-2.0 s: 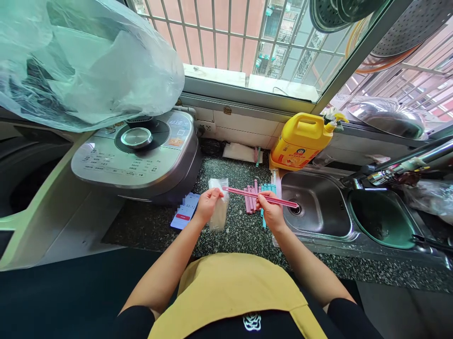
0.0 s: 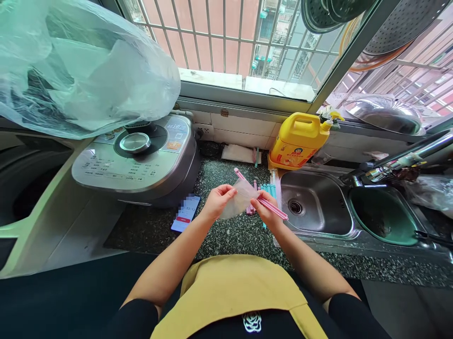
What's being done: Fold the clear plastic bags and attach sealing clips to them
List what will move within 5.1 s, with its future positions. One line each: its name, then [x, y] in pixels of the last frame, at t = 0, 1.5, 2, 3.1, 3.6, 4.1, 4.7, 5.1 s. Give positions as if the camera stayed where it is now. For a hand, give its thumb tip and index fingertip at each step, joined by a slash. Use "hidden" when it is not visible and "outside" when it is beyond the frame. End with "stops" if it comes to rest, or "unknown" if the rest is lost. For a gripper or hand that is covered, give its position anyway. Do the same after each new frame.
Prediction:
pink sealing clip: [259, 195] [254, 196] [252, 194] [243, 201] [241, 201] [244, 206] [226, 208] [231, 206]
small clear plastic bag: [239, 200] [237, 202] [237, 204] [242, 210] [242, 209] [246, 206] [227, 212] [231, 205]
left hand: [240, 190]/[235, 194] [231, 190]/[228, 191] [231, 191]/[228, 193] [235, 202]/[237, 199] [234, 207]/[236, 199] [236, 209]/[237, 205] [217, 209]/[216, 207] [223, 206]/[221, 206]
right hand: [249, 199]/[253, 200] [247, 194]/[248, 196] [254, 199]/[252, 187] [256, 196]/[254, 197] [257, 195]/[256, 198] [256, 207]/[257, 209] [229, 211]/[234, 214] [236, 206]/[239, 209]

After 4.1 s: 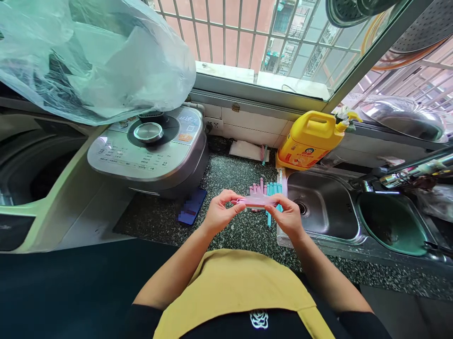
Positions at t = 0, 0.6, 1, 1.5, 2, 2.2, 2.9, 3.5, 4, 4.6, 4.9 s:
pink sealing clip: [253, 202] [232, 204] [238, 202] [252, 205] [247, 196] [254, 187] [254, 181] [257, 167] [254, 164] [250, 163] [249, 156]
small clear plastic bag: [255, 202] [233, 208] [238, 201] [251, 209] [251, 200] [254, 195] [252, 196] [249, 186] [247, 185] [248, 180] [242, 175]
left hand: [245, 205]/[245, 201] [223, 204]/[222, 202] [230, 202]/[227, 201] [243, 204]/[239, 207] [248, 195]/[244, 197] [252, 205]/[250, 199] [243, 196]/[245, 177] [256, 166]/[249, 169] [252, 165]/[245, 169] [239, 198]/[239, 190] [232, 200]/[233, 191]
right hand: [265, 205]/[265, 206] [235, 207]/[239, 210] [243, 202]/[245, 205] [263, 207]/[265, 210] [257, 205]/[260, 204] [265, 194]/[269, 199] [267, 187]/[273, 190] [251, 201]/[251, 204] [254, 204]/[254, 204] [260, 167]/[260, 166] [257, 159]/[258, 160]

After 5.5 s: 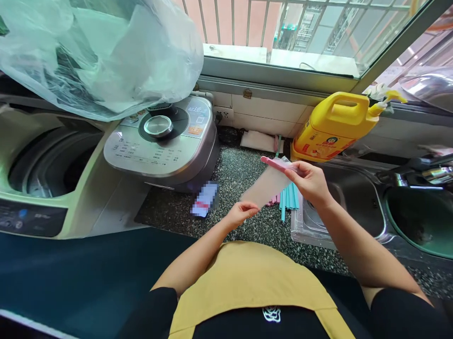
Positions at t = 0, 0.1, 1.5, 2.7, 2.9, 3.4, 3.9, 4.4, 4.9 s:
pink sealing clip: [277, 166] [278, 167] [290, 157] hidden hidden hidden hidden hidden hidden
small clear plastic bag: [266, 185] [267, 185] [266, 165] [263, 138] [262, 138] [259, 139] stops
clear plastic bag with white label: hidden hidden hidden hidden hidden hidden hidden [252, 19] [315, 184]
left hand: [260, 210]/[259, 210] [259, 210]/[260, 211] [254, 167]/[251, 174] [252, 120]/[255, 125] [250, 92]/[250, 111] [128, 91]/[137, 102] [148, 71]/[153, 66] [128, 47]/[137, 47] [244, 179]/[244, 174]
right hand: [283, 171]/[285, 172] [285, 172]/[286, 174] [285, 160]/[285, 160] [271, 131]/[270, 136] [247, 106]/[244, 108] [163, 87]/[162, 79] [146, 54]/[160, 60] unknown

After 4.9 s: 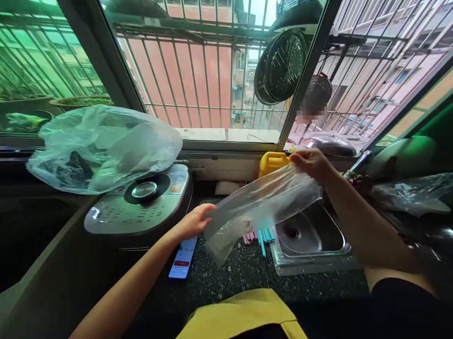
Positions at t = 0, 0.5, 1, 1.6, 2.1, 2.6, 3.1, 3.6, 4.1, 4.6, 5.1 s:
clear plastic bag with white label: [260, 207] [257, 233] [260, 247] [246, 218] [248, 220] [259, 211] [268, 204] [269, 230] [259, 262] [257, 251] [268, 237]
left hand: [218, 218]/[218, 214] [235, 206]/[237, 211] [232, 217]/[233, 222] [198, 203]/[197, 209] [222, 205]/[219, 207] [183, 223]/[189, 210] [218, 222]/[218, 227] [223, 245]/[225, 251] [207, 250]/[208, 255] [207, 243]/[209, 248] [242, 224]/[241, 227]
right hand: [290, 156]/[301, 165] [261, 212]/[267, 213] [272, 233]/[275, 237] [286, 190]/[287, 194] [277, 195]/[276, 183] unknown

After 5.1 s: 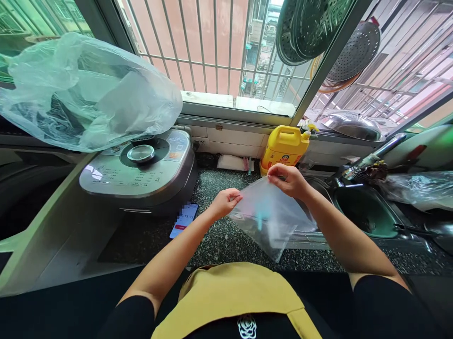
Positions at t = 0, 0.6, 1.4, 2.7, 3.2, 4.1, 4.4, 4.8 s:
clear plastic bag with white label: [269, 215] [247, 191] [237, 200] [274, 191] [264, 195] [256, 191] [245, 201] [245, 197]
left hand: [242, 199]/[242, 201] [220, 188]/[221, 195] [218, 197]/[219, 203] [180, 209]/[201, 175] [240, 201]/[239, 206] [218, 229]/[219, 239] [209, 218]/[203, 228] [215, 182]/[214, 174]
right hand: [268, 178]/[267, 179] [278, 194]/[276, 187] [293, 183]/[289, 182] [351, 155]/[335, 160] [311, 152]/[322, 124] [269, 145]/[273, 154] [247, 156]/[250, 163] [236, 162]/[240, 166]

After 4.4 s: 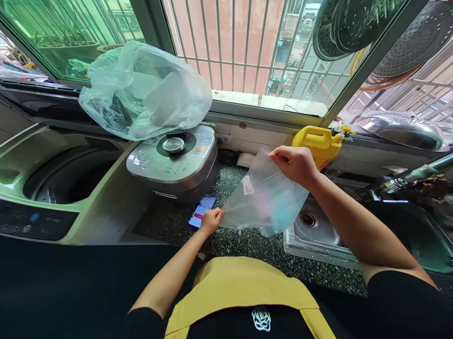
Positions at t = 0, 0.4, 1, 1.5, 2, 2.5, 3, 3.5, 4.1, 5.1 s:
clear plastic bag with white label: [263, 200] [264, 196] [259, 189] [266, 190] [265, 198] [265, 208] [317, 224] [345, 248] [305, 216] [296, 235]
left hand: [226, 212]/[219, 220] [236, 178]/[235, 169] [234, 142]/[236, 148] [224, 152]/[228, 159] [230, 166]/[236, 168] [256, 184]/[259, 187] [329, 262]/[343, 273] [322, 229]/[327, 232] [300, 180]/[299, 185] [274, 211]/[282, 215]
right hand: [271, 154]/[273, 162] [259, 159]/[262, 164] [301, 181]/[301, 182] [304, 183]/[300, 171] [302, 167]/[289, 170] [325, 189]/[316, 191] [353, 174]/[359, 198] [342, 202]/[327, 205] [357, 223]/[358, 220] [336, 248]/[346, 249]

